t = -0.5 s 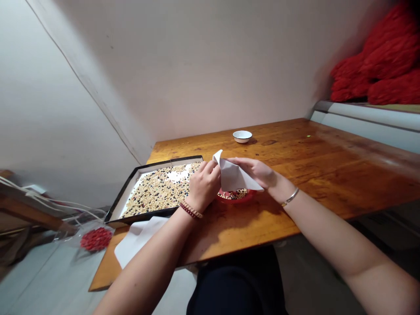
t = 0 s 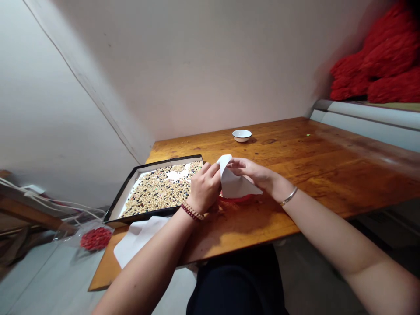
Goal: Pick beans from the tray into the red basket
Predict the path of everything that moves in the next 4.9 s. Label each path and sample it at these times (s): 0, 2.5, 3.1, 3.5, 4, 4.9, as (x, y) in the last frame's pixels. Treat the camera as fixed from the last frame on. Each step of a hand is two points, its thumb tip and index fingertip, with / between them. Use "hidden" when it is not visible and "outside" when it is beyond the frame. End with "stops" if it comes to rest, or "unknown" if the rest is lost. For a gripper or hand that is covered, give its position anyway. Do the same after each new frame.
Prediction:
white cloth: (234, 179) (227, 179) (224, 179) (222, 178) (227, 175) (232, 171)
left hand: (221, 172)/(221, 177) (218, 174)/(219, 183) (219, 174)/(221, 180) (219, 174)/(219, 181) (225, 177)/(227, 175) (225, 177)/(230, 172)
right hand: (228, 171)/(222, 167) (229, 161)/(215, 168) (225, 169)/(226, 174) (227, 174)/(225, 181) (229, 175)/(228, 178) (225, 166)/(220, 173)

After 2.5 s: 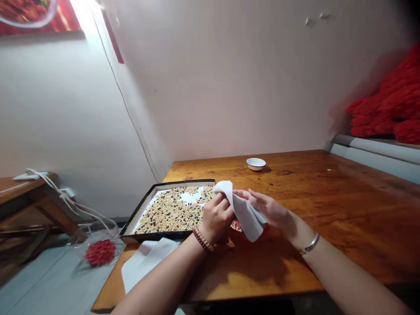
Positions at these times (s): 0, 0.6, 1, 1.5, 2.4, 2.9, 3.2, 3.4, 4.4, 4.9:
white cloth: (241, 209) (238, 209) (237, 207) (242, 204) (247, 201) (255, 198) (253, 197) (252, 197) (261, 192) (265, 190)
left hand: (233, 202)/(233, 211) (233, 202)/(235, 209) (234, 202)/(233, 210) (239, 206)/(242, 204) (240, 206)/(244, 202) (245, 211)/(250, 200) (207, 193)/(210, 190) (205, 194)/(204, 194) (198, 194)/(199, 193) (198, 199)/(199, 198)
right hand: (244, 191)/(230, 195) (240, 198)/(240, 203) (242, 204)/(239, 210) (243, 205)/(242, 207) (240, 194)/(234, 201) unknown

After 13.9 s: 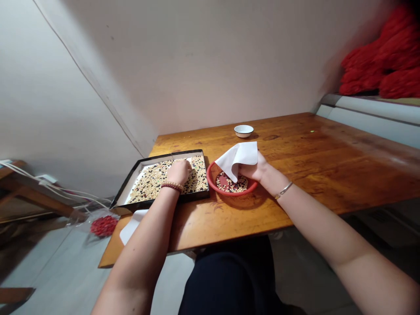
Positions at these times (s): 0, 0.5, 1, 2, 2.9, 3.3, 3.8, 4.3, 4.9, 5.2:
white cloth: (237, 158) (234, 155) (234, 169) (231, 177) (226, 156) (230, 157) (229, 165) (231, 156) (236, 166) (233, 173)
left hand: (189, 170)/(190, 171) (192, 159)/(191, 161) (221, 166)/(224, 167) (218, 164)/(216, 162) (191, 169)/(193, 169) (192, 168)/(191, 170) (191, 167)/(191, 169) (220, 162)/(222, 163) (226, 167)/(226, 169) (224, 170)/(223, 173)

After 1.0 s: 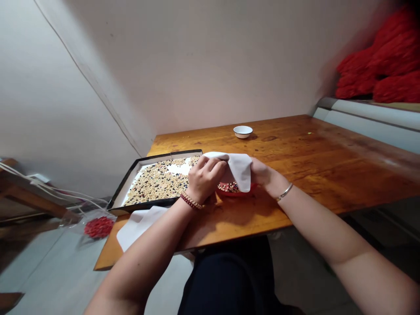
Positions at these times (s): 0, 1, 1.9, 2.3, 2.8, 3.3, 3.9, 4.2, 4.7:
white cloth: (235, 169) (231, 178) (226, 156) (230, 158) (229, 165) (231, 156) (236, 166) (233, 173) (228, 175)
left hand: (222, 166)/(224, 167) (218, 165)/(217, 162) (190, 169)/(192, 169) (191, 169)/(190, 171) (190, 167)/(190, 169) (220, 163)/(222, 163) (226, 167)/(226, 169) (225, 171)/(223, 174) (222, 172)/(221, 171)
right hand: (230, 163)/(230, 164) (225, 172)/(226, 173) (245, 141)/(234, 147) (237, 146)/(235, 147) (230, 149)/(232, 154) (240, 146)/(236, 147) (237, 145)/(232, 157) (233, 157)/(225, 150) (225, 163)/(224, 166)

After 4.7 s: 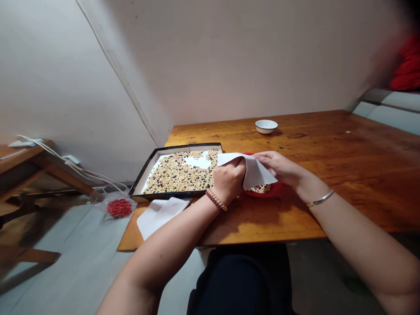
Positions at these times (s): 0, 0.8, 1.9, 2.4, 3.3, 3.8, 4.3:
white cloth: (251, 171) (255, 171) (265, 168) (267, 155) stops
left hand: (244, 168)/(243, 166) (251, 167)/(244, 167) (259, 176)/(266, 155) (205, 155)/(205, 157) (209, 164)/(210, 165) stops
right hand: (251, 158)/(247, 161) (250, 174)/(251, 179) unknown

